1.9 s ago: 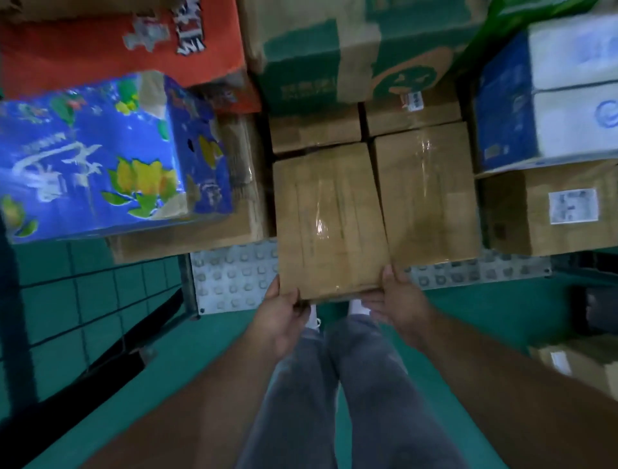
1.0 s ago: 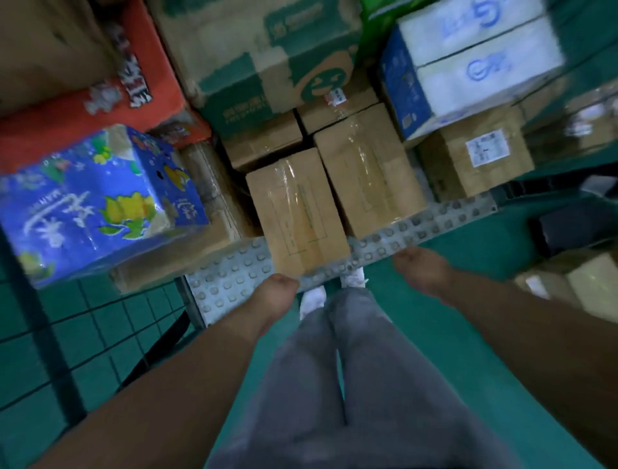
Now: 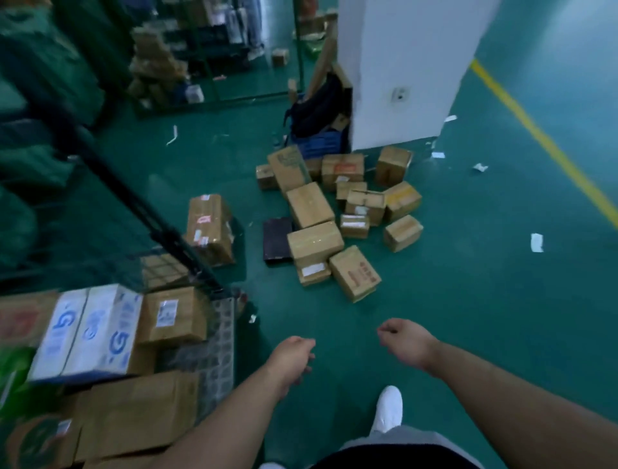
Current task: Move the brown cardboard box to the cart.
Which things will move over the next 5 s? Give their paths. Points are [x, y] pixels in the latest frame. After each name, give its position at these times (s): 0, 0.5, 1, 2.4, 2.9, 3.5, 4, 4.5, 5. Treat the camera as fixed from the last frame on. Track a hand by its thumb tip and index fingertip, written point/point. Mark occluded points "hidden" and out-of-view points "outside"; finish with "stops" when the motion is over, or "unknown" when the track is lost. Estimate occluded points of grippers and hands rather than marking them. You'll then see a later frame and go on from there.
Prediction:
brown box with dark red Chinese lettering: [354, 273] [354, 273] [354, 273] [370, 252] [346, 189] [260, 312] [171, 403] [148, 349] [142, 320]
left hand: [310, 340]/[313, 347] [367, 270]/[366, 278] [344, 202]/[343, 209] [351, 237]/[347, 236] [333, 175]/[321, 186] [253, 345]/[245, 356] outside [134, 384]/[137, 387] [140, 339]/[149, 338]
right hand: [384, 334]/[381, 340] [444, 276]/[438, 285] [412, 227]/[405, 229] [384, 256]/[387, 264] [377, 175]/[371, 175] [265, 262]/[265, 273] [184, 348]/[176, 355] [162, 306]/[157, 308] [154, 285]/[156, 276]

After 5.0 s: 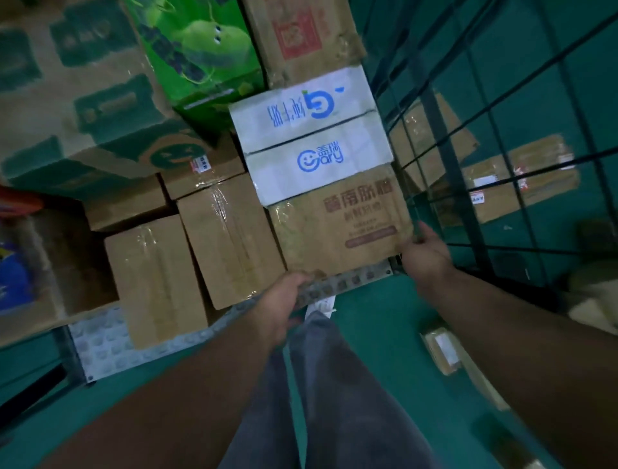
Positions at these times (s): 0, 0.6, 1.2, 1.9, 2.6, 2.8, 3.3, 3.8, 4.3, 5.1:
brown box with dark red Chinese lettering: [340, 222] [360, 222] stops
long plain brown box with clear tape: [494, 353] [494, 353] [494, 353] [494, 353] [494, 353] [494, 353] [494, 353] [496, 371] [607, 463] outside
left hand: [312, 282]/[316, 284] [319, 294]/[317, 298] outside outside outside outside [520, 366]/[513, 365] [502, 362]/[497, 357] outside/[614, 452] outside
right hand: [403, 243]/[416, 227] [382, 289]/[381, 279] outside outside outside outside [543, 436]/[531, 438] [525, 412]/[516, 404] outside outside

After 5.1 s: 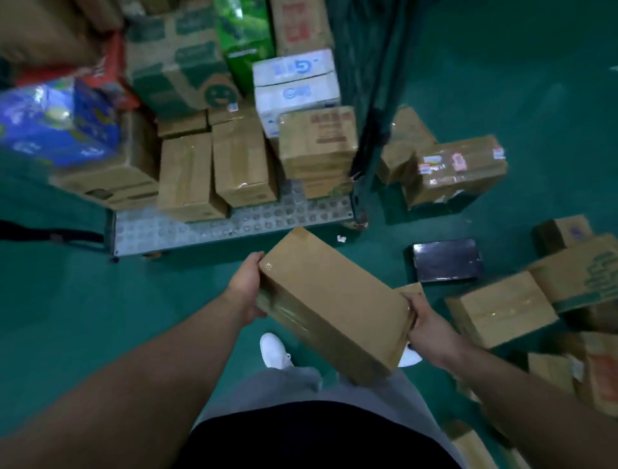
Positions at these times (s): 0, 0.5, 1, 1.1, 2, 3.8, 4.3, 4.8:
brown taped box with faint rectangular print: [188, 176] [188, 176] [188, 176] [188, 176] [188, 176] [189, 161] stops
long plain brown box with clear tape: [334, 304] [233, 294] [256, 236] [265, 232] [281, 207] [284, 177] stops
second brown taped box with faint rectangular print: [242, 161] [242, 161] [242, 161] [242, 161] [233, 146] [239, 155] stops
left hand: [265, 253]/[277, 266] [154, 242]/[172, 256] [214, 191]/[224, 209] [225, 188]/[232, 207] [260, 192]/[265, 183] [190, 180]/[161, 194] unknown
right hand: [406, 333]/[390, 302] [229, 343]/[278, 287] [237, 273]/[300, 236] [244, 267]/[300, 227] [263, 234]/[302, 214] [290, 192]/[290, 202] [270, 209]/[271, 217] [303, 236]/[298, 244]

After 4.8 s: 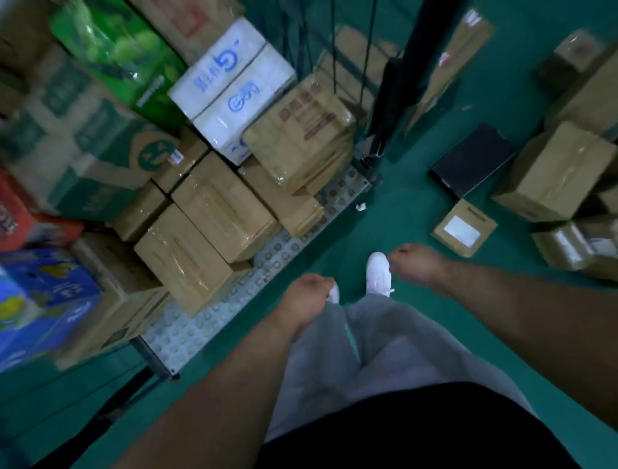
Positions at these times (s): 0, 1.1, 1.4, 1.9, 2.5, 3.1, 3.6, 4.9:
left hand: [330, 280]/[330, 288] outside outside outside outside outside outside outside
right hand: [392, 261]/[389, 271] outside outside outside outside outside outside outside

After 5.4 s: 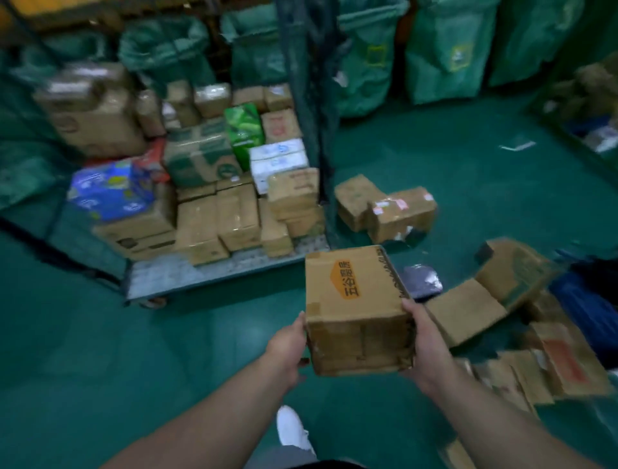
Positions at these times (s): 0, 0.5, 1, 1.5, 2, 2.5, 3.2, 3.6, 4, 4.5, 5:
brown box with orange logo: [358, 309] [210, 239] [178, 176] [154, 172] [167, 172] [182, 182] [181, 180] [179, 181] [179, 181] hidden hidden
left hand: [309, 308]/[321, 329] [163, 241]/[183, 262] [149, 179]/[158, 187] [114, 166]/[123, 180] [144, 167]/[146, 175] [165, 187]/[164, 187] [164, 189]/[155, 192] [165, 182]/[166, 187] [189, 191]/[186, 193] [261, 295]/[258, 297] [351, 351]/[342, 349]
right hand: [403, 296]/[384, 302] [233, 223]/[221, 235] [196, 156]/[199, 173] [174, 140]/[191, 157] [187, 164]/[185, 169] [204, 183]/[208, 186] [203, 179]/[208, 186] [196, 191]/[194, 194] [201, 207]/[196, 205] [252, 358]/[255, 358] [368, 456]/[366, 449]

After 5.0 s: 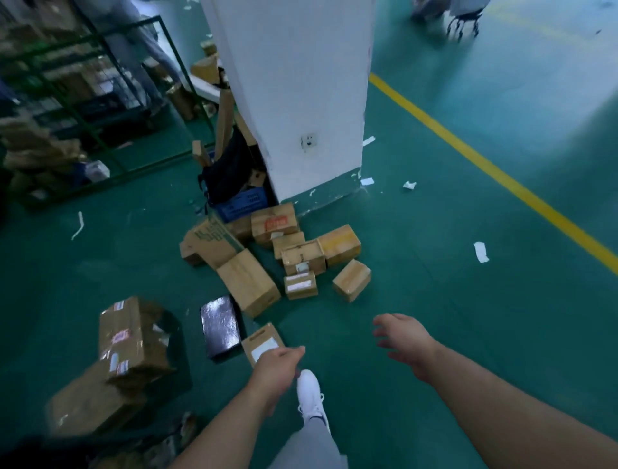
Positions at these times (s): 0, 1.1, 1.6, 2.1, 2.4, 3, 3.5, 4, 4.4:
brown box with yellow tape stripe: [339, 245] [339, 245] [339, 245] [339, 245] [339, 241] [345, 187] [306, 209] [302, 384] outside
left hand: [304, 345]/[304, 357] [347, 157]/[347, 163] [321, 188]/[322, 196] [334, 237]/[334, 239] [335, 248]/[328, 252] [332, 182]/[330, 179] [305, 209]/[298, 207] [339, 418]/[325, 425] outside
right hand: [379, 318]/[374, 322] [393, 155]/[391, 163] [360, 191]/[360, 197] [363, 230]/[363, 232] [364, 242]/[363, 245] [362, 163]/[355, 169] [317, 165]/[311, 170] [296, 327]/[291, 329] [196, 413]/[199, 408]

